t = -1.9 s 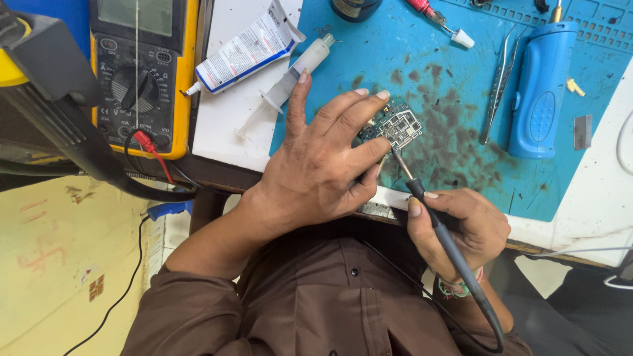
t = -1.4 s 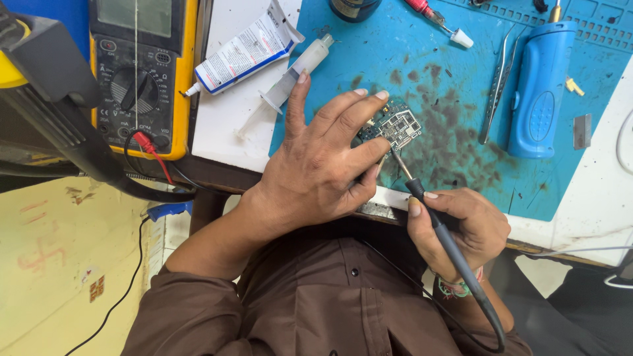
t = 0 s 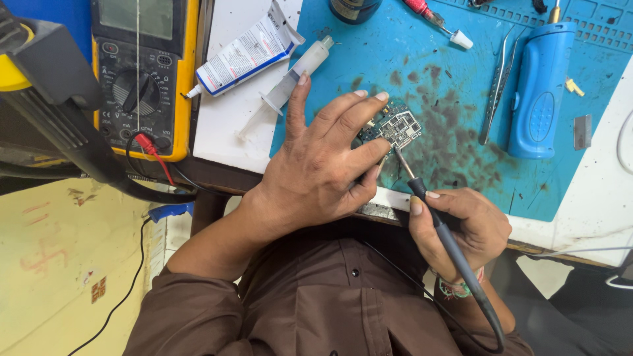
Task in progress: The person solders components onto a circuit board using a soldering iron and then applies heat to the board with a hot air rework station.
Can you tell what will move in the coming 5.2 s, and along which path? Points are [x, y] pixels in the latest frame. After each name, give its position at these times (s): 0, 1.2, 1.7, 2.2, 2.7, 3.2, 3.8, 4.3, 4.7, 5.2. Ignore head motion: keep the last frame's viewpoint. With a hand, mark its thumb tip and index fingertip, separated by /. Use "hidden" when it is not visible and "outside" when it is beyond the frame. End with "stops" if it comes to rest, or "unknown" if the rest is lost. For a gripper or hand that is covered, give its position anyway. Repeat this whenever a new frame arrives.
grey soldering iron: [442, 230] [440, 233] [439, 233] [464, 231] [463, 227] stops
right hand: [419, 198]/[433, 196] [417, 201]/[432, 199] [414, 202]/[430, 198] [439, 202]/[456, 197] [437, 192]/[455, 190] stops

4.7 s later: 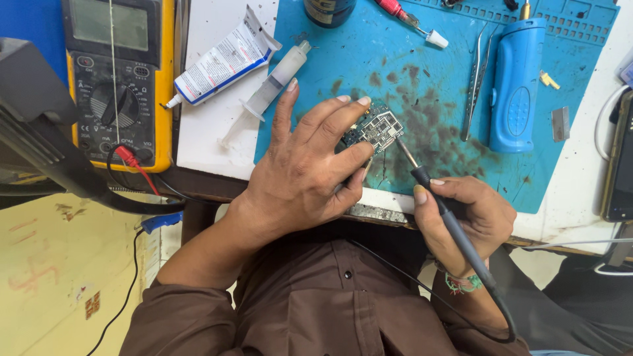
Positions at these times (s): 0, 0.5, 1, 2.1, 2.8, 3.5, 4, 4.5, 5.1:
grey soldering iron: [448, 219] [449, 218] [449, 217] [452, 220] [458, 222] [471, 184] [479, 191] [486, 202] [481, 196]
clear plastic syringe: [269, 89] [269, 89] [269, 89] [269, 89] [269, 89] [305, 176] stops
curved metal tweezers: [476, 86] [476, 86] [476, 86] [476, 86] [476, 86] [467, 108] [465, 153] [456, 172] [449, 172]
left hand: [362, 171]/[365, 150] [362, 172]/[364, 150] [363, 168]/[364, 147] [361, 173]/[355, 166] [273, 120]/[236, 95] [302, 189]/[292, 169] [293, 194]/[279, 175] stops
right hand: [422, 188]/[439, 183] [422, 189]/[438, 186] [422, 188]/[440, 183] [432, 188]/[450, 185] [434, 185]/[445, 173] [482, 151]/[488, 146] [453, 150]/[477, 155] [464, 176]/[489, 178] [456, 173]/[482, 176]

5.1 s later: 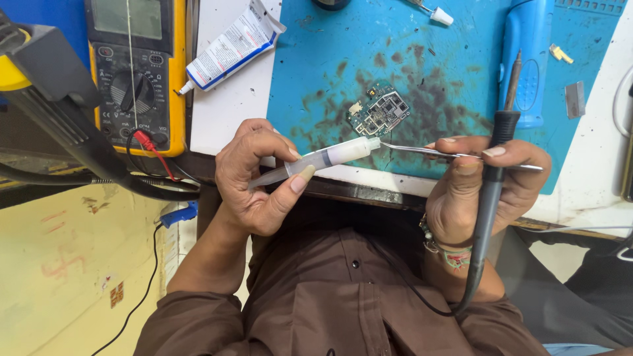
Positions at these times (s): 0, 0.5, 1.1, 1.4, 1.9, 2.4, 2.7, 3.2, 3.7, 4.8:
grey soldering iron: [493, 178] [492, 176] [517, 190] [493, 185] [482, 180] [484, 177] [479, 178] [478, 184] [513, 146] [469, 206]
clear plastic syringe: [315, 162] [316, 161] [299, 119] [266, 81] [275, 95] stops
curved metal tweezers: [461, 156] [461, 156] [486, 156] [467, 151] [458, 151] [462, 149] [457, 153] [453, 151] [500, 101] [487, 119]
left hand: [301, 174]/[289, 157] [302, 174]/[290, 158] [301, 139]/[279, 122] [305, 122]/[271, 92] [381, 162]/[377, 133] stops
right hand: [467, 155]/[493, 158] [466, 152]/[491, 155] [490, 154]/[512, 162] [466, 150]/[488, 158] [456, 144]/[479, 149] [456, 142]/[477, 148] [452, 143]/[473, 149] [452, 147]/[471, 150] [486, 111]/[523, 99] [447, 175]/[458, 162]

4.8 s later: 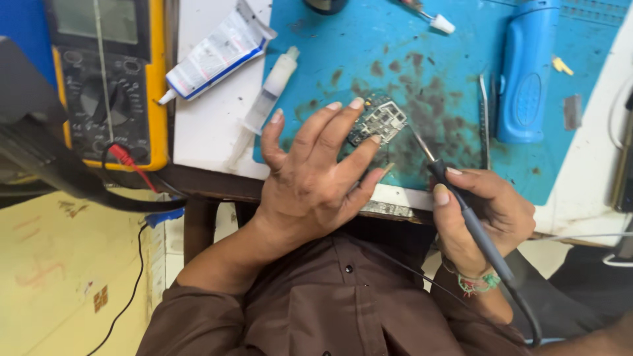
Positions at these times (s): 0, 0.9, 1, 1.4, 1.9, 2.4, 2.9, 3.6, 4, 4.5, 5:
grey soldering iron: [469, 216] [455, 211] stops
right hand: [446, 184]/[457, 170] [429, 181]/[443, 179] [428, 182]/[443, 178] [429, 180]/[443, 178] [430, 179]/[444, 175] [429, 180]/[444, 174] [429, 181]/[443, 174] stops

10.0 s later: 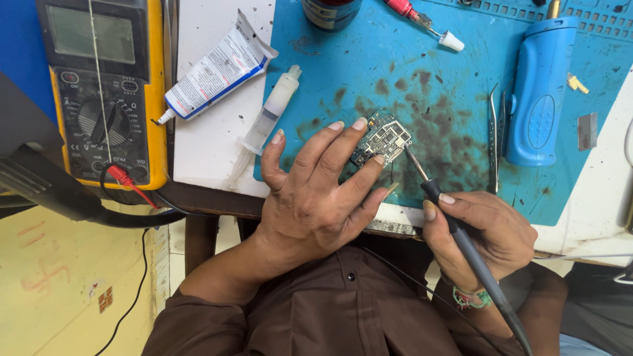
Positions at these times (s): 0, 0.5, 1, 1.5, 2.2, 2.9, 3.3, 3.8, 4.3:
left hand: [378, 191]/[377, 160] [379, 191]/[375, 160] [378, 192]/[376, 158] [378, 190]/[377, 159] [383, 191]/[376, 160] [381, 193]/[376, 161] [382, 184]/[379, 163] [381, 175]/[379, 155] [379, 174]/[378, 152]

